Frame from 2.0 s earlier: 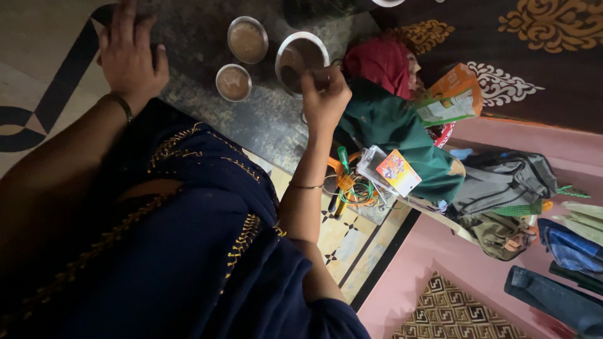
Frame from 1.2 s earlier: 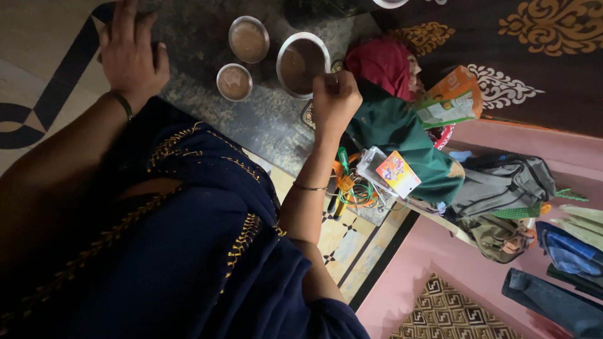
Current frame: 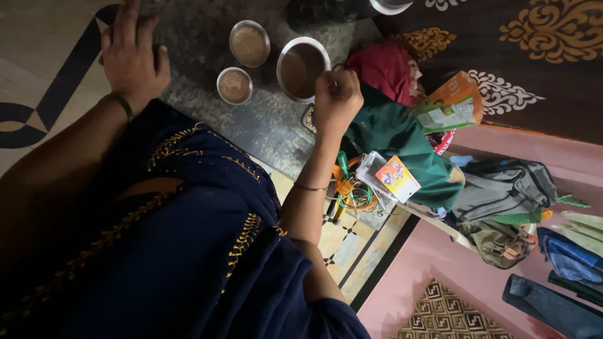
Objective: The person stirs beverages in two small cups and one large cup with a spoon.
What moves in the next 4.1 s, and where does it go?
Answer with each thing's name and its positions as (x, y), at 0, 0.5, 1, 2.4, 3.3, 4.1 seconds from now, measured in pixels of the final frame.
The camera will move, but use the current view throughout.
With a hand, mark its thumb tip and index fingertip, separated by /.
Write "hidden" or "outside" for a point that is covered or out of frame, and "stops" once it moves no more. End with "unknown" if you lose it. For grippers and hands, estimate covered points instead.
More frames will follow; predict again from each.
metal spoon: (318, 80) (316, 77) (310, 73) (307, 81) (318, 80) (306, 73)
right hand: (325, 74)/(330, 80) (324, 73)/(329, 77) (319, 71)/(324, 74) (316, 78)/(320, 82) (325, 77)/(329, 81) (312, 69)/(316, 70)

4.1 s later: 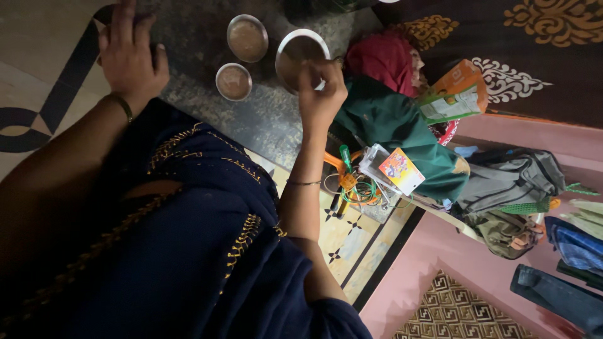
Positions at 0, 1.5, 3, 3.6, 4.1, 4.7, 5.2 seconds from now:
metal spoon: (302, 69) (317, 76) (317, 75) (314, 70) (317, 75) (316, 70) (307, 67)
right hand: (308, 65)/(313, 66) (324, 73)/(327, 76) (325, 72)/(328, 77) (321, 71)/(326, 78) (322, 74)/(326, 80) (323, 65)/(326, 74) (312, 69)/(315, 71)

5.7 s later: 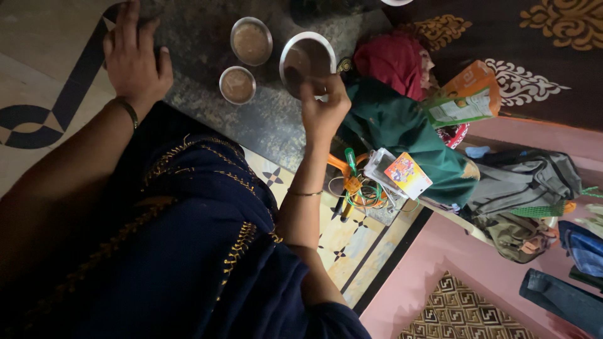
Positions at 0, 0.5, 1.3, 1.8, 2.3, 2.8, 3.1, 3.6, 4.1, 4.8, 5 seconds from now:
metal spoon: (303, 80) (311, 72) (306, 75) (303, 78) (318, 73) (308, 70) (322, 80) (312, 87) (310, 72) (308, 72) (317, 76)
right hand: (311, 81)/(316, 82) (318, 72)/(321, 76) (308, 74)/(313, 78) (305, 78)/(310, 78) (322, 67)/(326, 72) (311, 70)/(316, 71) (328, 74)/(332, 79) (317, 84)/(321, 85) (315, 70)/(320, 74) (315, 71)/(319, 73) (325, 70)/(329, 75)

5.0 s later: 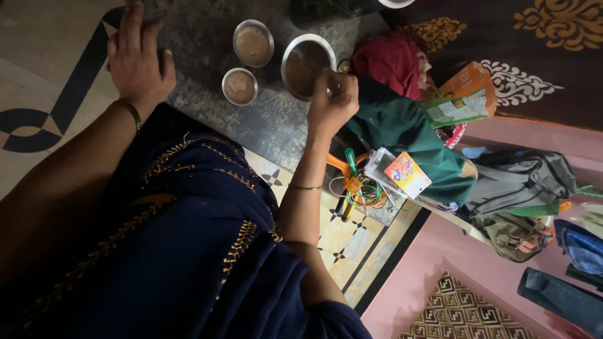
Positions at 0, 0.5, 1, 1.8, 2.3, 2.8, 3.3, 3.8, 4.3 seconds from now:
metal spoon: (318, 77) (306, 69) (318, 71) (319, 81) (309, 83) (303, 80) (302, 69) stops
right hand: (325, 72)/(329, 76) (310, 73)/(316, 75) (325, 67)/(328, 76) (327, 75)/(328, 79) (316, 80)/(320, 79) (310, 77)/(315, 76) (306, 68)/(312, 69) stops

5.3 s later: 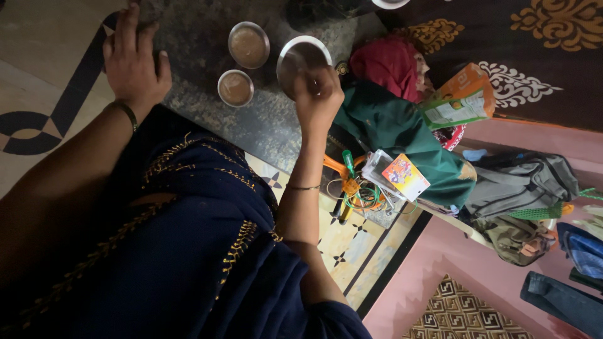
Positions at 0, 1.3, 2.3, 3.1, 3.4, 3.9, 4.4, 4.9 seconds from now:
metal spoon: (301, 74) (300, 77) (304, 73) (300, 77) (299, 78) (300, 81) (306, 83) (311, 86)
right hand: (303, 72)/(309, 74) (304, 78)/(307, 77) (308, 74)/(310, 73) (305, 78)/(309, 79) (305, 79)/(309, 80) (308, 81)/(311, 81) (311, 82)/(315, 86) (317, 84)/(321, 88)

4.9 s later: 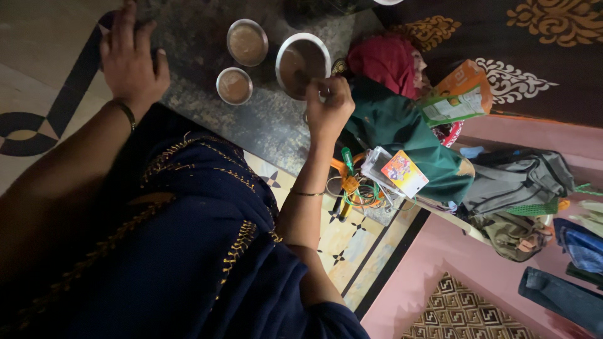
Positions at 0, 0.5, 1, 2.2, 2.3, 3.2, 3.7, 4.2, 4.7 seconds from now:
metal spoon: (310, 83) (307, 74) (303, 69) (308, 73) (307, 72) (307, 72) (306, 70) (302, 68) (303, 66)
right hand: (315, 81)/(319, 85) (313, 75)/(316, 77) (307, 73)/(312, 75) (313, 74)/(315, 75) (311, 72)/(315, 75) (313, 71)/(317, 76) (312, 70)/(316, 74) stops

